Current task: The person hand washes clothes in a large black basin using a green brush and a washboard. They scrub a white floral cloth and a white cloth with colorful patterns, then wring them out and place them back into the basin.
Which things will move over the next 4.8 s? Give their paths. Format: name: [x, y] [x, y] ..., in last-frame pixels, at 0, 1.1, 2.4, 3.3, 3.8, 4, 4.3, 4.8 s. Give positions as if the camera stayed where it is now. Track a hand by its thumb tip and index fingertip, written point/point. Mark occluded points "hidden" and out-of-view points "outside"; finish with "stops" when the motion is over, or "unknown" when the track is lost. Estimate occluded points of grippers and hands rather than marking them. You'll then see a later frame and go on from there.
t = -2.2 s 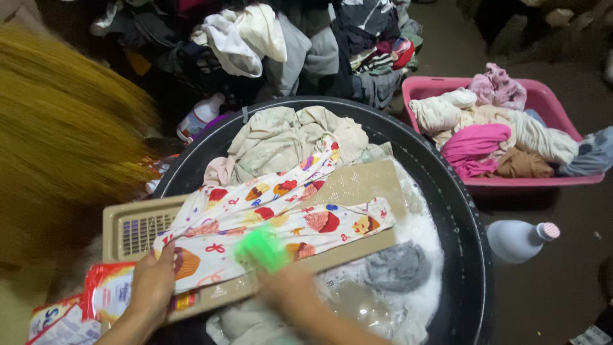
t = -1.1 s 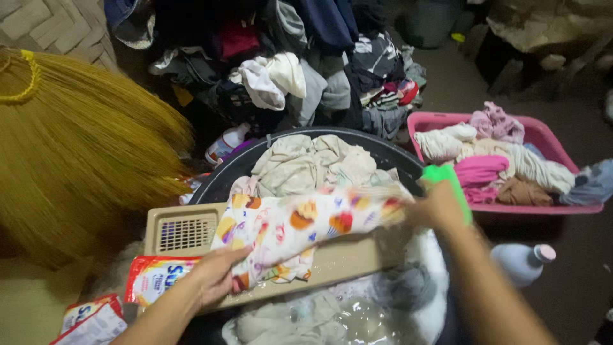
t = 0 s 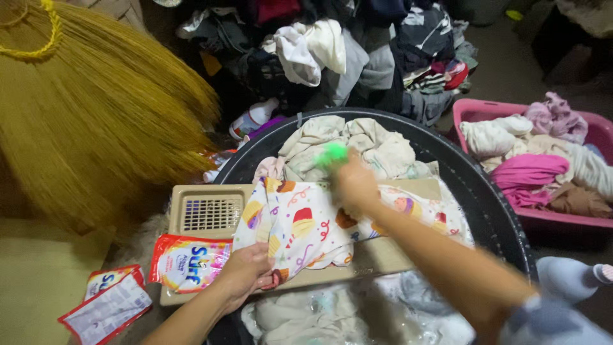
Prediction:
white cupcake-print pants: [311, 228] [319, 226] [318, 226] [316, 223] [315, 222] [318, 223] [302, 185] [279, 193]
green scrub brush: [333, 157] [374, 187] [434, 208] [434, 194] [445, 190] [434, 201] [450, 155] [376, 188]
left hand: [276, 259]/[283, 249] [247, 191]/[252, 192] [262, 233]/[250, 237] [263, 233]/[251, 238] [263, 232]/[253, 237] [264, 227]/[254, 233] [219, 152]/[239, 163] [235, 189]/[244, 187]
right hand: [328, 184]/[326, 171] [368, 218]/[367, 193] [411, 226]/[415, 201] [410, 216]/[408, 192] [427, 211]/[429, 188] [422, 220]/[419, 202] [427, 177]/[434, 166] [376, 219]/[373, 204]

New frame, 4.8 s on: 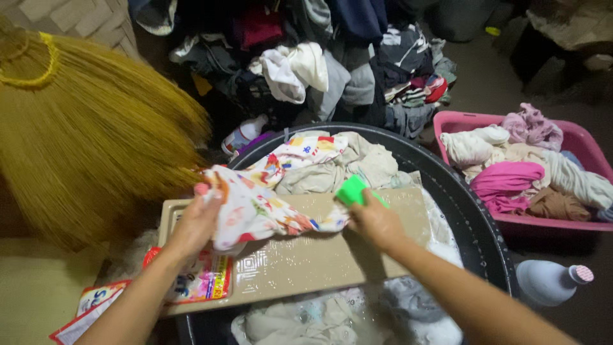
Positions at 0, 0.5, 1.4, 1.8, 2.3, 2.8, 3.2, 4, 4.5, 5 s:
white cupcake-print pants: [263, 199] [296, 232] [287, 227] [298, 218] [296, 219] [304, 223] [282, 204] [286, 225] [283, 233] [282, 233]
green scrub brush: [356, 193] [366, 328] [354, 213] [274, 243] [281, 247] [442, 240] [468, 209] [458, 186] [414, 213] [404, 217]
left hand: [220, 196]/[230, 195] [256, 263]/[264, 255] [247, 289]/[255, 284] [246, 297]/[255, 293] [238, 300]/[244, 305] [278, 255]/[282, 258] [204, 188]/[216, 182] [220, 240]/[229, 239] [232, 261]/[228, 271] [231, 267]/[225, 276]
right hand: [357, 222]/[354, 208] [397, 322]/[377, 302] [353, 244]/[348, 230] [308, 268]/[297, 255] [315, 269]/[312, 266] [418, 258]/[426, 254] [465, 200]/[461, 204] [427, 199]/[435, 196] [394, 232]/[398, 216] [389, 243]/[389, 222]

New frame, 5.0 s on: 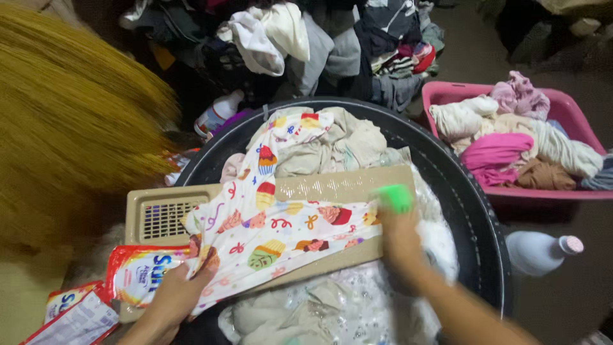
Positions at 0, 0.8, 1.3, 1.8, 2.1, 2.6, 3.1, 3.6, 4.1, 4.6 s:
white cupcake-print pants: [268, 225] [281, 222] [266, 196] [256, 190] [261, 216] [265, 219] [268, 219] [268, 220] [273, 221] [269, 225]
green scrub brush: [394, 199] [431, 197] [435, 158] [420, 142] [369, 174] [387, 172] [382, 176] [359, 164] [409, 181] [423, 189]
left hand: [215, 267]/[209, 276] [251, 237]/[260, 243] [200, 192]/[218, 193] [189, 189]/[210, 192] [225, 258]/[215, 262] [225, 271]/[205, 265] [226, 273]/[208, 265] [226, 272]/[207, 263] [237, 273]/[226, 261] [183, 215]/[210, 211]
right hand: [379, 227]/[379, 205] [408, 208]/[414, 206] [416, 166]/[421, 167] [402, 151]/[409, 149] [347, 207]/[351, 191] [361, 202]/[365, 183] [353, 216]/[350, 203] [345, 204]/[349, 200] [406, 211]/[400, 192] [409, 195]/[414, 197]

